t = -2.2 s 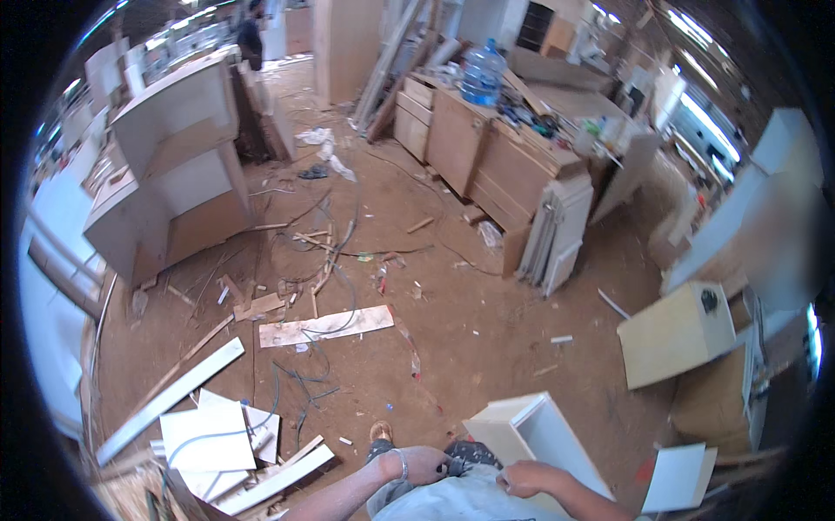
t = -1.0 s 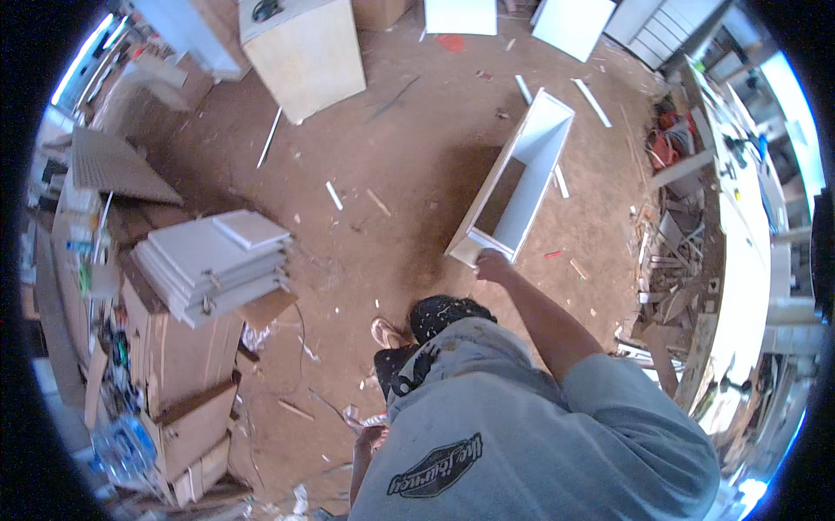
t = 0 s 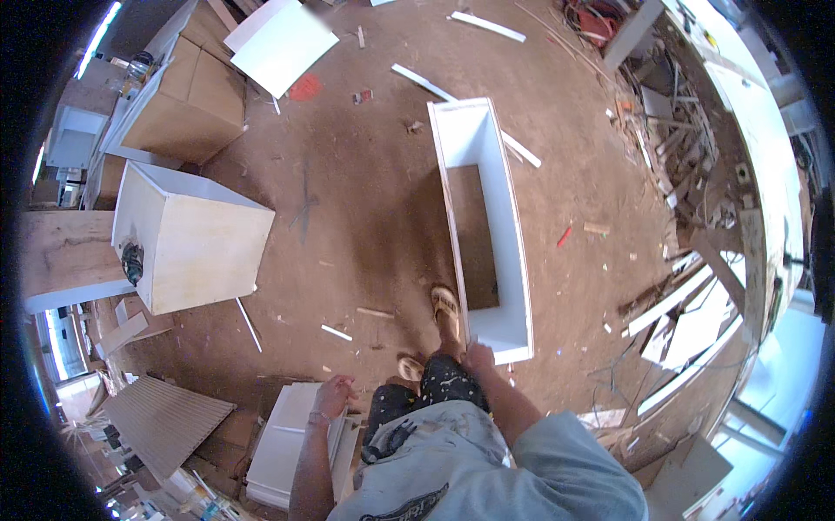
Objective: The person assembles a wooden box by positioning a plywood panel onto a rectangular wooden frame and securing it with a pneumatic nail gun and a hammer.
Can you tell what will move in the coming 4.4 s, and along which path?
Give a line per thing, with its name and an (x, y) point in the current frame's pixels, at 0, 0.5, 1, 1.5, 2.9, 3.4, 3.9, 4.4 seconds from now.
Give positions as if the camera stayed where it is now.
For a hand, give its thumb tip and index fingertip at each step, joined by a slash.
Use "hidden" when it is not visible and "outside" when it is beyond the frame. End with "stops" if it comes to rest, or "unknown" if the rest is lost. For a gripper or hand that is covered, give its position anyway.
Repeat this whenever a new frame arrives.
white-lined rectangular wooden frame: (480, 232) (479, 172) (427, 47) (461, 4) (437, 7) outside outside outside
left hand: (348, 382)/(351, 381) (308, 307)/(313, 310) (299, 72)/(302, 80) outside outside outside outside outside
right hand: (461, 353)/(473, 343) (482, 319)/(493, 314) (458, 127)/(467, 121) (413, 6)/(421, 3) (441, 16)/(447, 35) outside outside (447, 71)/(451, 84)

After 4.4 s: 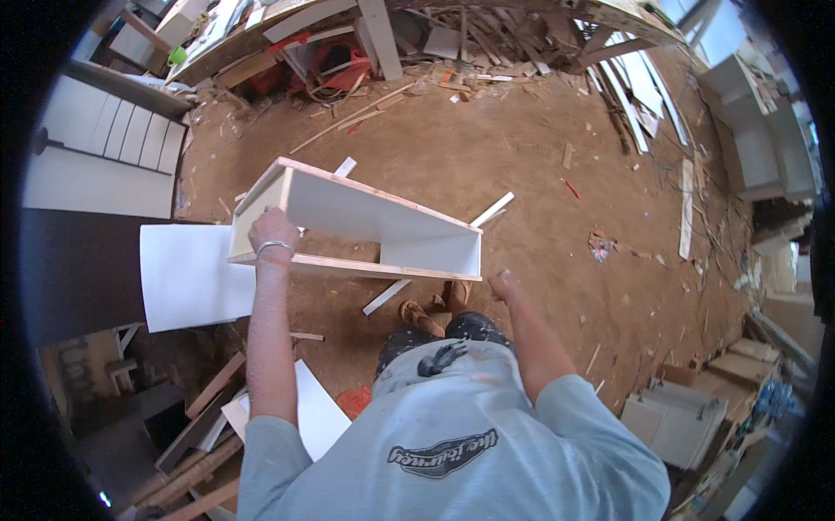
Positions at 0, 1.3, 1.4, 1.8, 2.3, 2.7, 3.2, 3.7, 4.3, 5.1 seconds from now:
white-lined rectangular wooden frame: (352, 228) (364, 244) (379, 239) (423, 233) (417, 220) (404, 225) (396, 214) (393, 198) (397, 191) (407, 203)
left hand: (292, 215)/(279, 211) (254, 230)/(252, 201) (263, 236)/(259, 208) (314, 232)/(309, 212) (304, 212)/(301, 194) (286, 201)/(285, 195) (277, 211)/(274, 206) (397, 223)/(390, 210) (473, 209)/(465, 200) (553, 180)/(539, 187)
right hand: (488, 279)/(495, 276) (417, 278)/(419, 278) (429, 276)/(430, 276) (471, 265)/(472, 266) (469, 258)/(464, 251) (436, 246)/(433, 235) (405, 218)/(402, 213) (439, 244)/(448, 230) (587, 337)/(585, 335) (685, 231)/(679, 231)

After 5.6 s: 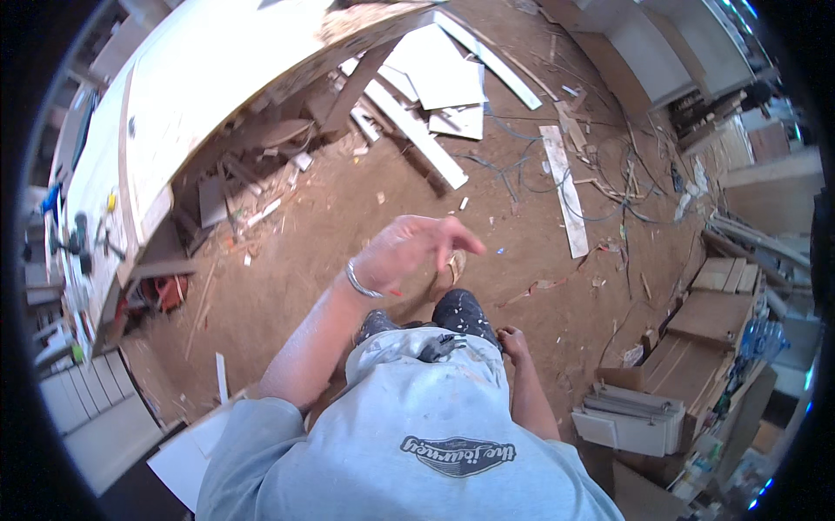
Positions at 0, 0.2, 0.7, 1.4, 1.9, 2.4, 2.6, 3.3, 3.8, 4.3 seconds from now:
plywood panel with one white face: (437, 68) (437, 68) (437, 68) (437, 68) (451, 68) outside outside outside (307, 326) (196, 376)
left hand: (453, 241)/(460, 264) (768, 238)/(759, 271) (591, 98)/(586, 105) (396, 19)/(372, 24) (381, 21)/(361, 16) (414, 24)/(400, 21) (470, 3)/(451, 8) (590, 183)/(549, 192) (374, 229)/(353, 265) (238, 377)/(236, 383)
right hand: (500, 330)/(497, 331) (540, 304)/(538, 308) (584, 216)/(580, 218) (528, 91)/(528, 93) (477, 96)/(483, 101) (525, 24)/(527, 30) (568, 2)/(566, 5) (566, 50)/(546, 45) (401, 224)/(399, 218) (249, 357)/(245, 348)

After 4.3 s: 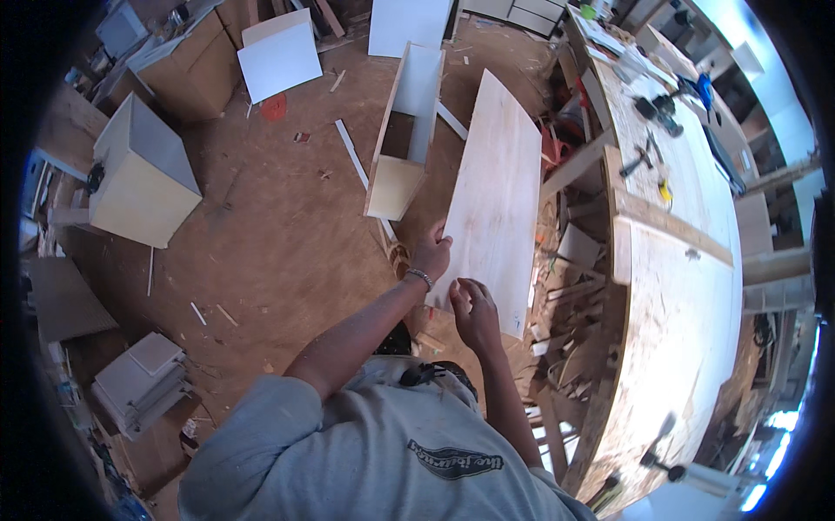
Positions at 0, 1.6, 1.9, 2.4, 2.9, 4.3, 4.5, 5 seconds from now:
plywood panel with one white face: (493, 202) (441, 128) (442, 123) (440, 126) (432, 109) (439, 128) (430, 124) (427, 123)
left hand: (451, 238)/(449, 222) (396, 164)/(398, 173) (397, 159)/(385, 175) (393, 171)/(385, 179) (387, 184)/(377, 193) (384, 175)/(389, 183) (385, 169)/(394, 178) (387, 159)/(390, 167)
right hand: (458, 291)/(467, 282) (471, 148)/(474, 160) (472, 150)/(477, 160) (473, 122)/(481, 113) (421, 46)/(423, 42) (421, 46)/(421, 39) (411, 75)/(405, 64) (415, 136)/(402, 107)

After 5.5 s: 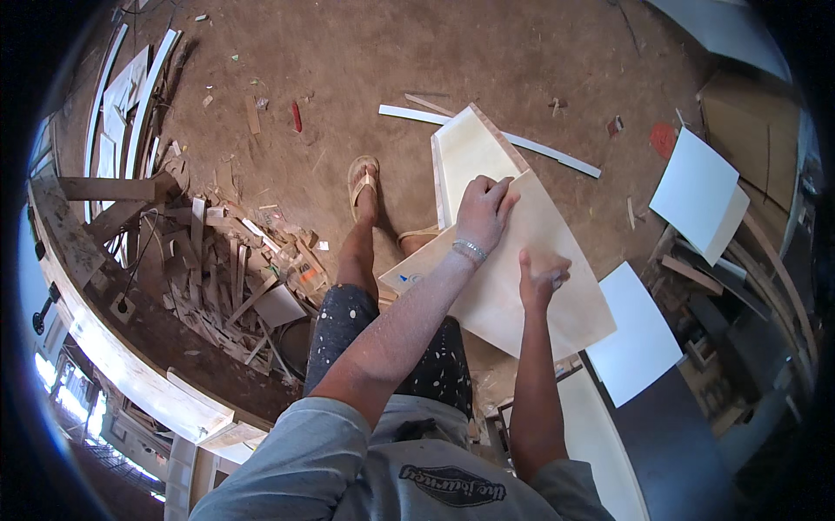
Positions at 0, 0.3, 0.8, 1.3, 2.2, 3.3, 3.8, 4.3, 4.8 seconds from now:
white-lined rectangular wooden frame: (472, 154) (472, 154) (472, 154) (496, 190) (450, 226) (449, 258) stops
plywood panel with one white face: (515, 274) (525, 269) (540, 284) (545, 288) (558, 301) (546, 320) (525, 313) (505, 275) (490, 296)
long narrow white strip: (509, 138) (509, 138) (509, 138) (509, 138) (509, 138) (509, 138) (509, 138) (509, 138) (435, 107)
left hand: (516, 196)/(509, 181) (516, 190)/(504, 178) (488, 172)/(469, 165) (438, 200)/(435, 208) (418, 234)/(421, 242) (468, 153)/(467, 143) (508, 268)/(556, 252) (527, 273)/(545, 288) (476, 263)/(503, 291)
right hand: (520, 254)/(569, 261) (517, 248)/(567, 259) (516, 248)/(567, 261) (537, 266)/(584, 272) (537, 270)/(586, 264) (523, 288)/(571, 291) (436, 304)/(446, 313) (383, 118)/(383, 122) (385, 114)/(385, 117)

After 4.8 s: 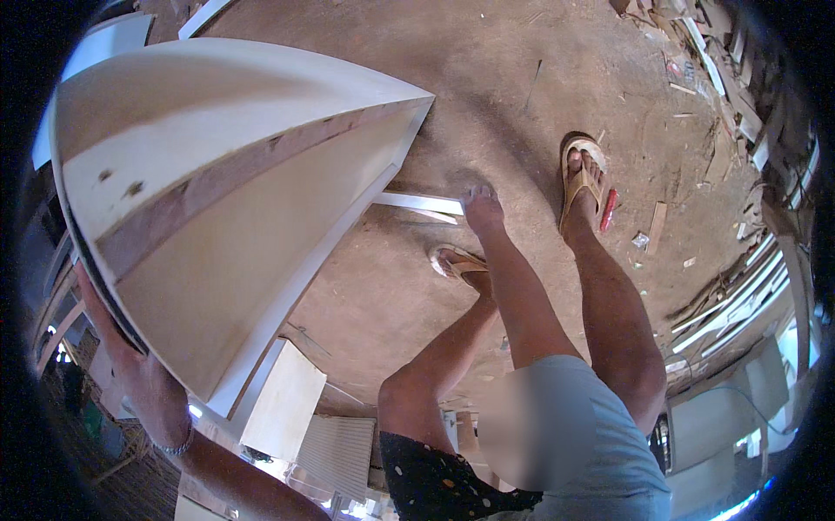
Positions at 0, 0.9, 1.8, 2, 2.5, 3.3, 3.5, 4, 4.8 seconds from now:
white-lined rectangular wooden frame: (235, 195) (235, 195) (206, 205) (216, 230) (233, 273) (278, 341) stops
plywood panel with one white face: (78, 254) hidden (93, 274) (103, 351) (116, 422) (120, 229) (73, 271) hidden hidden
long narrow white strip: (404, 201) (666, 235) (350, 75) (354, 100) (349, 141) (382, 348) stops
left hand: (152, 303)/(85, 263) (183, 362)/(136, 351) (203, 378)/(170, 369) (211, 396)/(194, 387) (205, 403)/(189, 391) (178, 367)/(144, 355) (201, 365)/(144, 354) (270, 406)/(196, 387) (245, 333)/(237, 305)
right hand: (468, 198)/(468, 188) (740, 397)/(746, 384) (518, 187)/(517, 178) (495, 189)/(499, 182) (465, 194)/(470, 192) (497, 240)/(506, 228) (577, 265)/(584, 253) (710, 345)/(712, 337) outside/(646, 513)

